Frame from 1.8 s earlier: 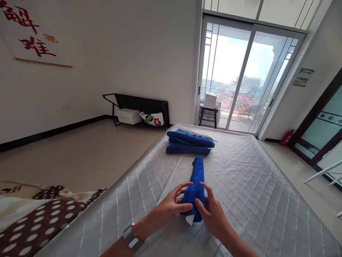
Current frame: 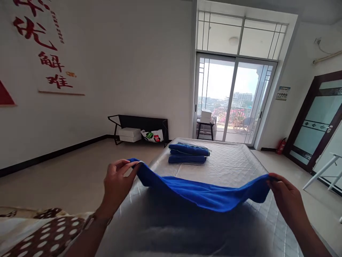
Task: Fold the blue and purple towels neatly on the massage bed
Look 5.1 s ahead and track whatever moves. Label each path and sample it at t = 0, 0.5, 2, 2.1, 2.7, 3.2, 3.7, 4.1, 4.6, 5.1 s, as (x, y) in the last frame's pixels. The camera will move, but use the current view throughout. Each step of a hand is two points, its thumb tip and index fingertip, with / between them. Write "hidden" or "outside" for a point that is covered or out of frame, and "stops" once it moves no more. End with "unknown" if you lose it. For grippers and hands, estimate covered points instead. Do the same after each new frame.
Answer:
blue towel: (206, 195) (207, 207) hidden (203, 201) stops
right hand: (271, 179)/(267, 174) (291, 174)/(288, 171) unknown

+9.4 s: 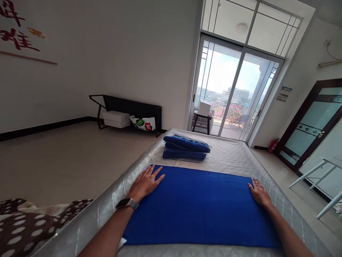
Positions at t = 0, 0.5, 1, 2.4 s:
right hand: (248, 184)/(250, 177) (226, 184)/(228, 175) (217, 206)/(220, 192) (249, 185)/(249, 178)

